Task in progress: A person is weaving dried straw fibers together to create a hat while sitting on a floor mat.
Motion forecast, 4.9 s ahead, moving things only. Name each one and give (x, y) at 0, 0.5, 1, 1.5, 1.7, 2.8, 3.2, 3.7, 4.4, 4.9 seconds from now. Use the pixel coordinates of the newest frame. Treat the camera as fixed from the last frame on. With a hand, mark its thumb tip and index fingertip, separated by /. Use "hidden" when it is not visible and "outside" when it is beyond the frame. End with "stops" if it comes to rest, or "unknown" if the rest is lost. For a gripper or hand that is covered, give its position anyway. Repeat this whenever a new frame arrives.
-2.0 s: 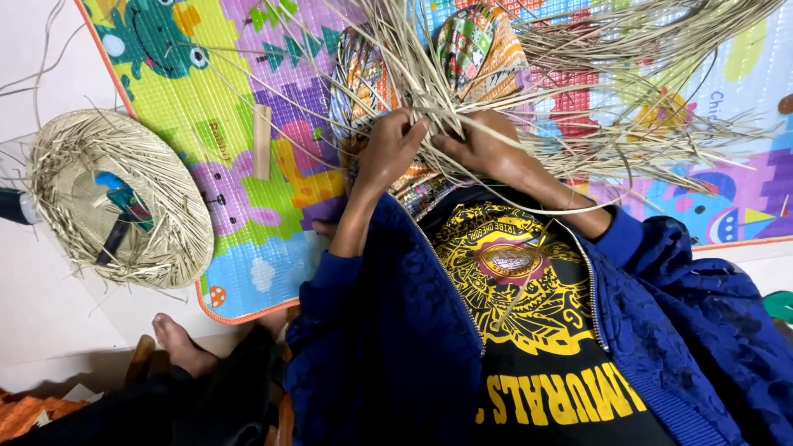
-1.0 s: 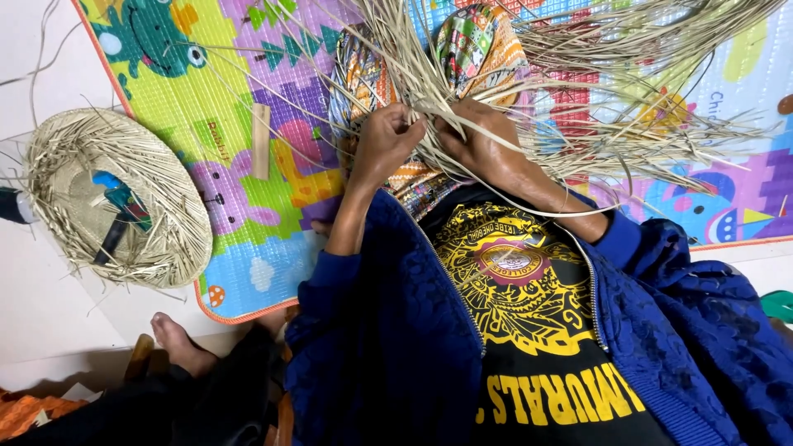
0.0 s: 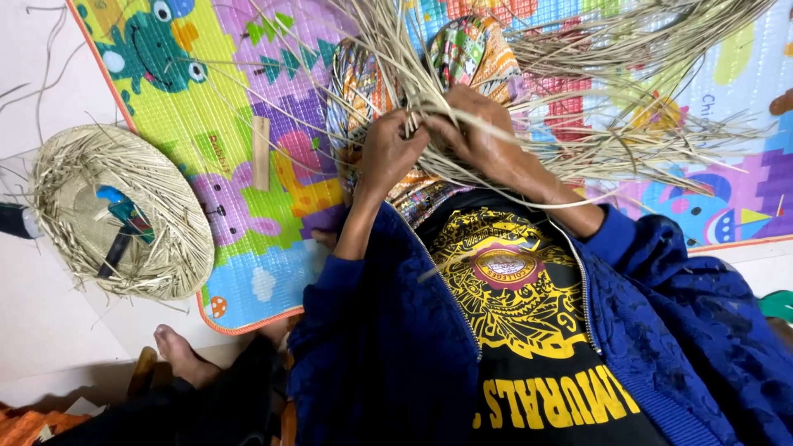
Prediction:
partly woven straw piece with long loose ends: (423, 109) (431, 103) (424, 100) (430, 99) (433, 91) (431, 99) (435, 101) (436, 98) (442, 105) (441, 109)
left hand: (429, 127)/(422, 141) (430, 115)/(430, 117) (415, 109)/(416, 111) (421, 111)/(423, 114) (419, 99)/(420, 110) (416, 93)/(405, 115) (421, 97)/(411, 117) (427, 99)/(420, 113) (443, 99)/(422, 114) (427, 94)/(419, 96)
right hand: (433, 123)/(441, 121) (445, 135)/(452, 130) (445, 125)/(441, 121) (441, 124)/(440, 116) (449, 129)/(447, 123) (438, 118)/(438, 116) (435, 125)/(441, 121) (445, 117)/(448, 118) (493, 114)/(522, 65) (428, 148)/(456, 109)

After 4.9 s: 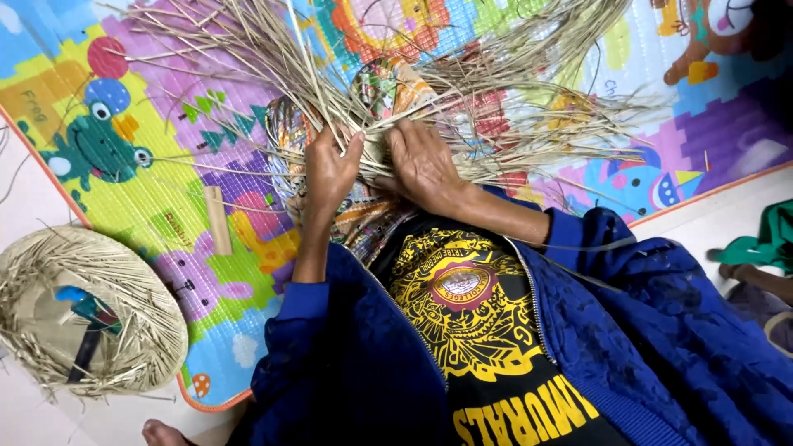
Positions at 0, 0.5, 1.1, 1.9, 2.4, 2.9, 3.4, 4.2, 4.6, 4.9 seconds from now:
partly woven straw piece with long loose ends: (374, 144) (376, 166) (382, 167) (360, 164) (364, 166) (362, 170) (368, 150) (366, 158) (382, 145) (388, 138)
bundle of loose straw fibers: (539, 56) (539, 56) (539, 56) (539, 56) (539, 56) (539, 56) (539, 56) (551, 20) (587, 2) outside
left hand: (357, 134)/(352, 137) (249, 92)/(234, 85) (194, 129)/(195, 157) (373, 139)/(356, 137) (374, 141)/(358, 139) (378, 133)/(365, 129) (371, 124)/(365, 119) (350, 135)/(353, 129) (402, 73)/(401, 69) (440, 54)/(442, 39)
right hand: (374, 181)/(388, 141) (405, 192)/(411, 193) (415, 214)/(406, 176) (516, 166)/(505, 186) (455, 105)/(460, 113) (450, 74)/(452, 68) (476, 162)/(487, 171) (453, 58)/(450, 16) (495, 23)/(495, 15) (502, 23)/(504, 14)

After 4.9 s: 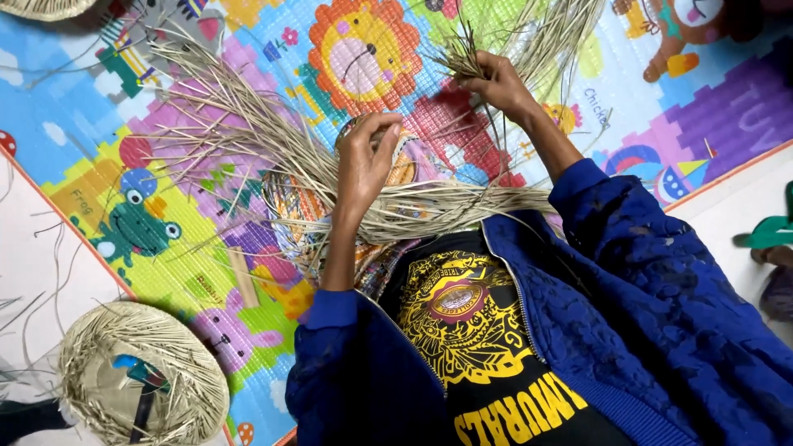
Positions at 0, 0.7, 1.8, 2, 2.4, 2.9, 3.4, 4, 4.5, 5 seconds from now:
bundle of loose straw fibers: (533, 59) (531, 68) (558, 60) (573, 53) (536, 108) stops
single long straw strip: hidden (426, 84) (410, 141) (343, 224) (357, 231) (373, 240) (357, 213) (258, 235) (385, 166) (414, 151)
left hand: (398, 132)/(398, 119) (408, 94)/(412, 81) (356, 201)/(358, 199) (266, 302)/(271, 296) (344, 255)/(343, 251) (366, 243)/(364, 250) (313, 332)/(320, 321) (97, 418)/(79, 386) (375, 183)/(376, 182) (339, 241)/(344, 245)
right hand: (460, 84)/(460, 77) (467, 99)/(461, 94) (472, 81)/(463, 79) (470, 61)/(465, 62) (438, 138)/(426, 106) (381, 242)/(383, 238) (370, 155)/(382, 161) (423, 123)/(423, 133) (402, 150)/(407, 155) (511, 60)/(504, 65)

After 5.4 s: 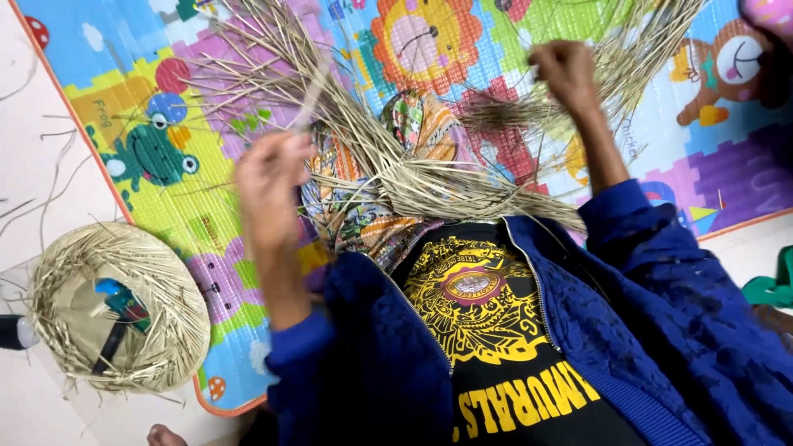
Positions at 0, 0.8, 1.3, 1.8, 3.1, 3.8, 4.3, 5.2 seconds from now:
single long straw strip: (315, 89) (436, 96) (433, 111) (385, 139) (384, 151) (411, 138) (403, 117) (409, 94)
left hand: (295, 143)/(301, 136) (391, 113)/(398, 116) (410, 130)/(411, 129) (237, 214)/(233, 217) (264, 119)/(272, 116) (363, 127)/(371, 120) (258, 125)/(264, 121) (357, 110)/(369, 95)
right hand: (539, 57)/(537, 63) (445, 79)/(446, 85) (455, 73)/(457, 79) (536, 33)/(537, 40) (451, 134)/(451, 134) (468, 152)/(478, 153) (543, 110)/(542, 113) (467, 86)/(464, 94)

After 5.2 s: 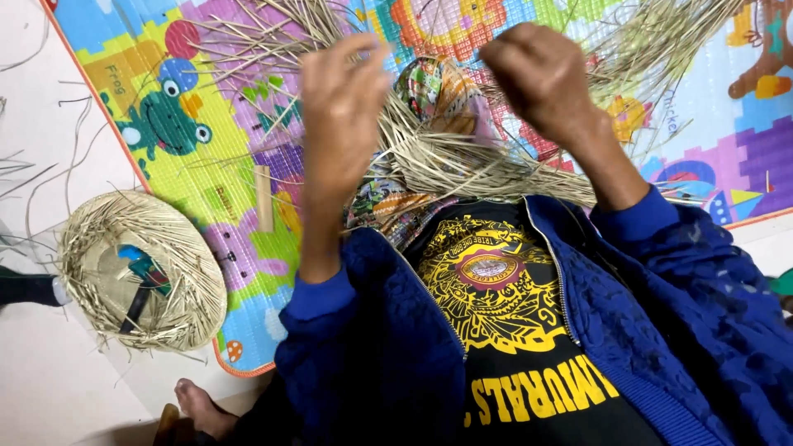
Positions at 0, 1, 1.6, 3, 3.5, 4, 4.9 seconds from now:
single long straw strip: (434, 52) (293, 95) (371, 68) (356, 107) (419, 72) (412, 96) (387, 117)
left hand: (373, 70)/(388, 53) (52, 201)/(44, 181) (360, 76)/(358, 52) (115, 152)/(128, 138) (272, 108)/(265, 93) (388, 93)/(394, 88) (351, 108)/(364, 96)
right hand: (500, 44)/(496, 54) (545, 30)/(544, 35) (432, 44)/(423, 53) (544, 66)/(541, 69) unknown

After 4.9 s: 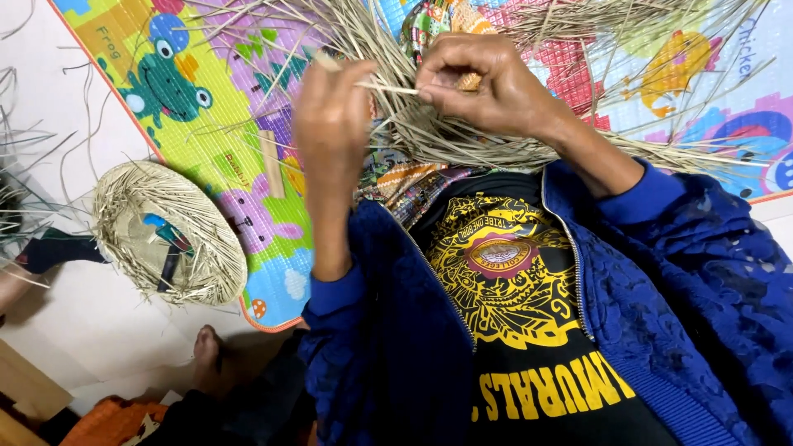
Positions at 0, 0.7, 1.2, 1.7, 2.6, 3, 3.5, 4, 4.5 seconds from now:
partly woven straw piece with long loose ends: (416, 121) (416, 121) (416, 120) (408, 123) (406, 127) (406, 127) (407, 128) (405, 126) (400, 129)
single long straw strip: (394, 89) (404, 110) (409, 108) (405, 108) (400, 122) (402, 129) (403, 131) (408, 136) hidden
left hand: (352, 80)/(367, 64) (386, 111)/(388, 113) (399, 118)/(393, 112) (393, 120)/(394, 115) (400, 136)/(401, 134) (405, 142)/(405, 138) (410, 144)/(408, 140) (405, 133)/(407, 134) (406, 130)/(406, 138)
right hand: (423, 96)/(423, 92) (434, 109)/(434, 112) (431, 103)/(434, 111) (434, 98)/(430, 106) (415, 125)/(408, 117) (409, 139)/(409, 128) (412, 141)/(415, 136) (415, 153)/(420, 144) (421, 135)/(423, 135)

